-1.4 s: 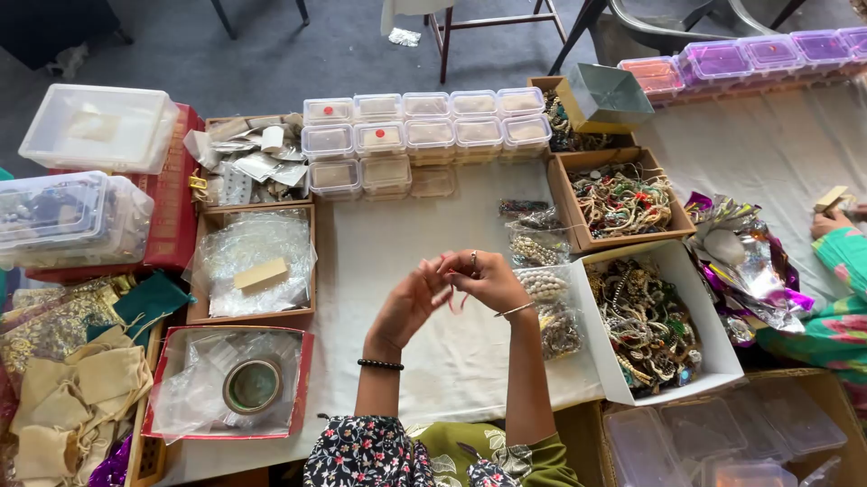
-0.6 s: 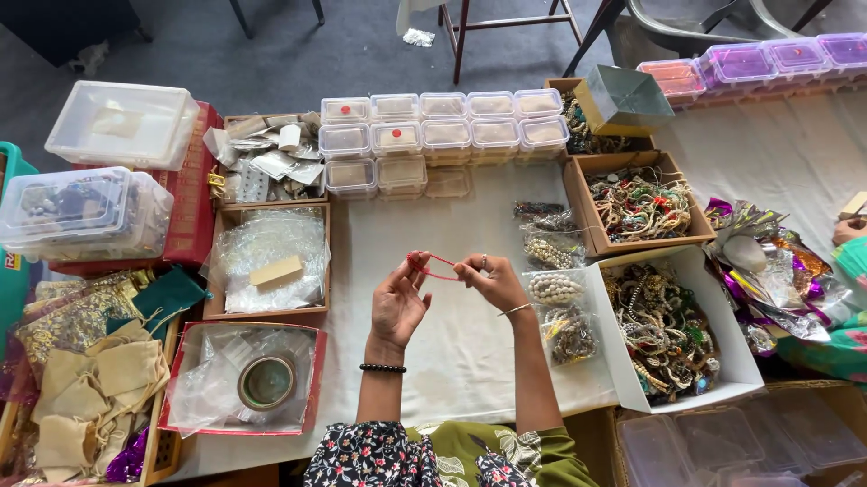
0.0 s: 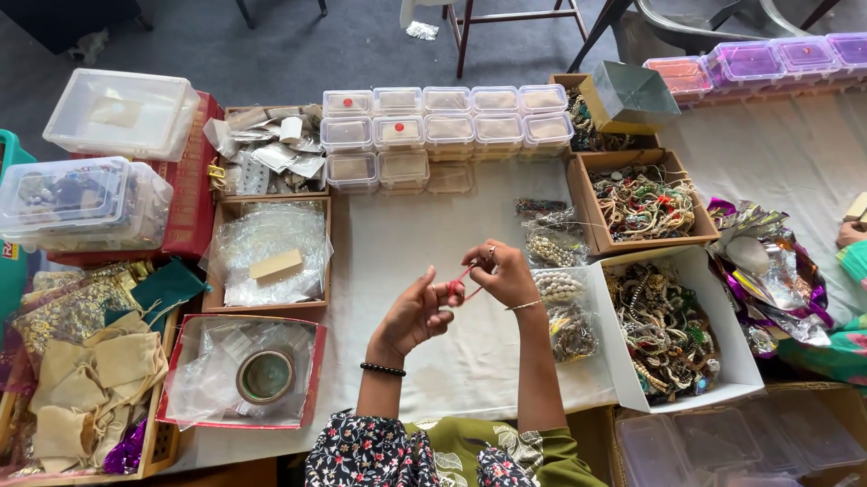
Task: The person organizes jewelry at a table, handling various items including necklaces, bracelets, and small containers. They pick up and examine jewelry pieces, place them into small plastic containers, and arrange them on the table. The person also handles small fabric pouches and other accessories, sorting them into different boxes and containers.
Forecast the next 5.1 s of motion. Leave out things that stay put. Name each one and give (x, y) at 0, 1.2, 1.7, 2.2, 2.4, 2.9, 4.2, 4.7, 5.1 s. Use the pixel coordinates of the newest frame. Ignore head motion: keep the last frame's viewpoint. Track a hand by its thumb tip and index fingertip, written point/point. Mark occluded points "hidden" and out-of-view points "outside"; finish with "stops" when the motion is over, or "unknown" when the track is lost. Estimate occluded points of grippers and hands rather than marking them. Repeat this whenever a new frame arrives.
red cord bracelet: (455, 285) (429, 277) (435, 278) (470, 259) (478, 259) (481, 258) (415, 284) (435, 269) (441, 263)
small clear plastic bag: hidden hidden hidden hidden hidden hidden (388, 284) (408, 264) (410, 267)
left hand: (426, 274)/(454, 296) (435, 278)/(437, 277) (420, 279)/(409, 270) (219, 316)/(214, 316) (214, 325)/(212, 324) (259, 322)/(261, 319) (396, 283)/(395, 277) (426, 269)/(419, 272) (419, 271)/(413, 270)
right hand: (473, 268)/(467, 262) (442, 283)/(435, 267) (442, 276)/(443, 278) (465, 263)/(470, 269) (473, 263)/(476, 268) (478, 262)/(482, 268) (412, 298)/(414, 293) (425, 280)/(427, 279) (430, 272)/(436, 264)

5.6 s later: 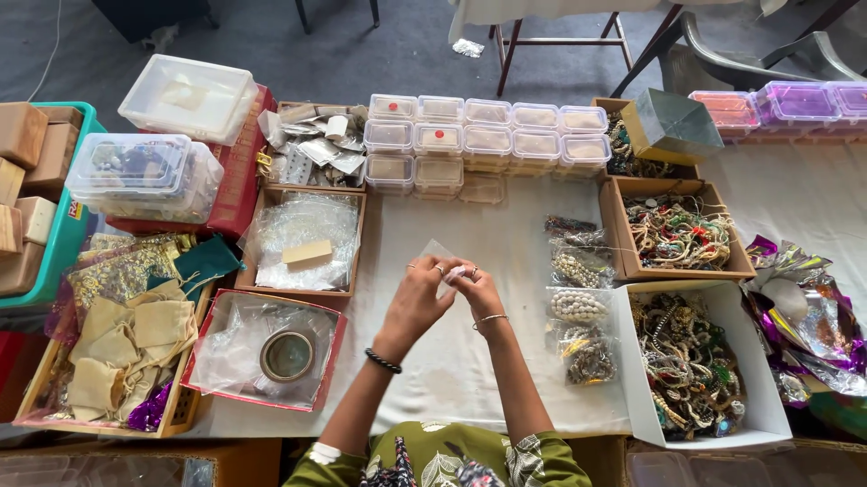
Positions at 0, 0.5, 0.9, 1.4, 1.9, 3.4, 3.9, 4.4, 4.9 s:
red cord bracelet: (462, 271) (465, 271) (468, 272) (466, 276) (456, 278) (456, 280) (465, 274) (457, 277) (450, 290)
small clear plastic bag: (440, 258) (451, 281) (451, 279) (443, 288) (443, 291) (443, 292) (444, 291) stops
left hand: (455, 290)/(462, 262) (441, 302)/(466, 271) (456, 300)/(456, 265) (457, 301)/(440, 270) (463, 302)/(445, 269) (464, 302)/(445, 266) (462, 304)/(445, 268) (465, 303)/(450, 267) (469, 302)/(450, 267)
right hand: (450, 277)/(448, 276) (451, 281)/(448, 273) (460, 280)/(463, 281) (469, 279)/(470, 272) (463, 273)/(463, 266) (468, 272)/(468, 264) (476, 265)/(477, 258) (465, 271)/(465, 264) (463, 275)/(467, 264)

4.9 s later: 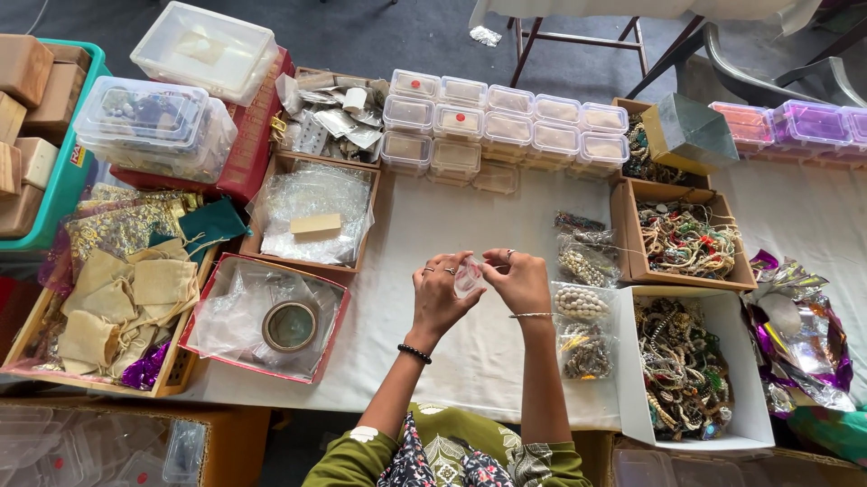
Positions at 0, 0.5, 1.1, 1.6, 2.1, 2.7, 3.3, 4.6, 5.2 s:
red cord bracelet: (467, 277) (479, 277) (476, 275) (482, 270) (479, 275) (476, 276) (484, 285) (444, 271) (454, 280)
small clear plastic bag: (467, 277) (472, 272) (476, 269) (482, 265) (480, 269) (475, 273) (485, 285) (446, 271) (455, 280)
left hand: (485, 292)/(469, 255) (487, 285)/(471, 255) (445, 248)/(478, 248) (471, 252)/(485, 257) (470, 263)/(477, 260) (464, 270)/(466, 256) (405, 289)/(407, 282) (425, 260)/(421, 254) (432, 282)/(430, 274)
right hand: (482, 264)/(487, 253) (487, 268)/(484, 259) (494, 258)/(496, 251) (494, 258)/(492, 255) (498, 267)/(494, 257) (492, 271)/(483, 267) (492, 290)/(490, 280) (460, 268)/(464, 269) (465, 275)/(466, 277)

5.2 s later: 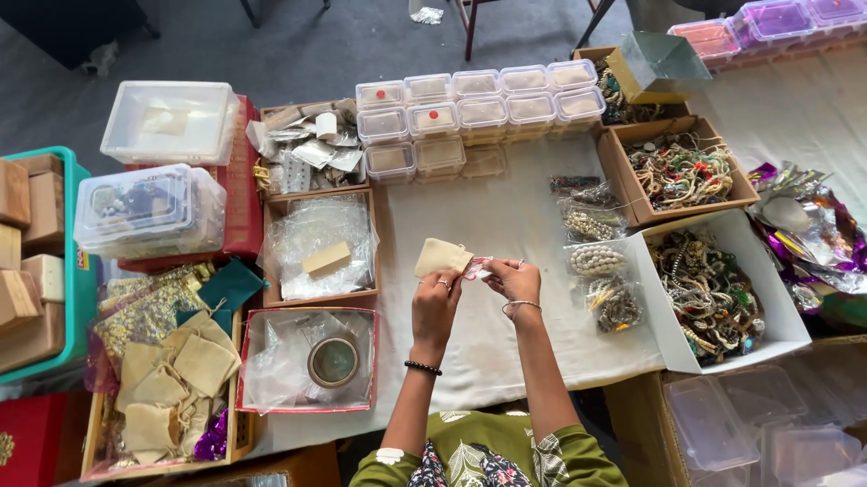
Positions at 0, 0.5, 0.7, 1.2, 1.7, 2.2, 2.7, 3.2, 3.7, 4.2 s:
beige drawstring pouch: (442, 258) (443, 262) (445, 261) (453, 263) (450, 264) (461, 275) (482, 259) (464, 268) (471, 289) (471, 287)
left hand: (459, 279)/(456, 272) (458, 276)/(454, 269) (461, 276)/(458, 268) (457, 274)/(453, 266) (455, 272)/(449, 274) (487, 278)/(482, 280) (504, 278)/(499, 278) (464, 271)/(467, 271) (469, 307)/(460, 307) (477, 303)/(470, 307)
right hand: (487, 262)/(488, 263) (489, 259)/(491, 262) (491, 254)/(492, 257) (486, 255)/(487, 257) (487, 258)/(487, 258) (495, 268)/(493, 266) (498, 266)/(499, 258) (496, 270)/(483, 268) (493, 305)/(501, 296) (491, 306)/(475, 292)

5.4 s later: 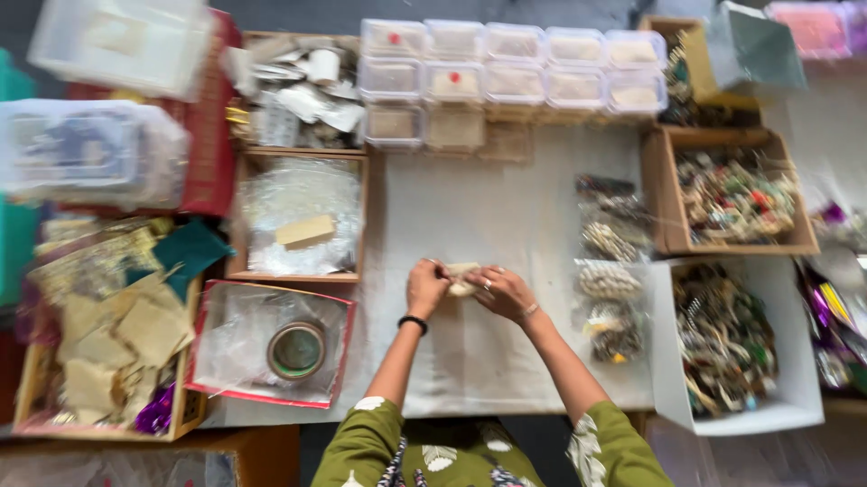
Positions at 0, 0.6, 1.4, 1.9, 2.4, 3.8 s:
beige drawstring pouch: (462, 279) (478, 259) (494, 287) (485, 294) (477, 298) (485, 292)
left hand: (449, 276)/(443, 274) (368, 354)/(369, 343) (180, 478)/(172, 470) outside/(152, 485) unknown
right hand: (474, 297)/(465, 277) (492, 261)/(491, 263) (506, 291)/(508, 292) (498, 300)/(501, 301) (491, 302)/(491, 300) (498, 290)/(493, 278)

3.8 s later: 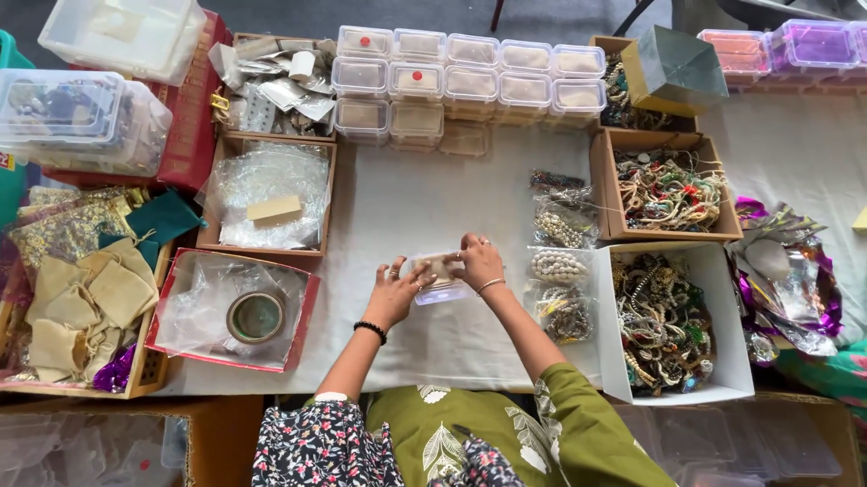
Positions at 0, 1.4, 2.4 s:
small clear container with red dot: (440, 279) (447, 245) (470, 131)
left hand: (401, 295)/(429, 279) (413, 299)/(395, 271) unknown
right hand: (451, 273)/(446, 261) (464, 257)/(464, 243) (501, 247)/(497, 235)

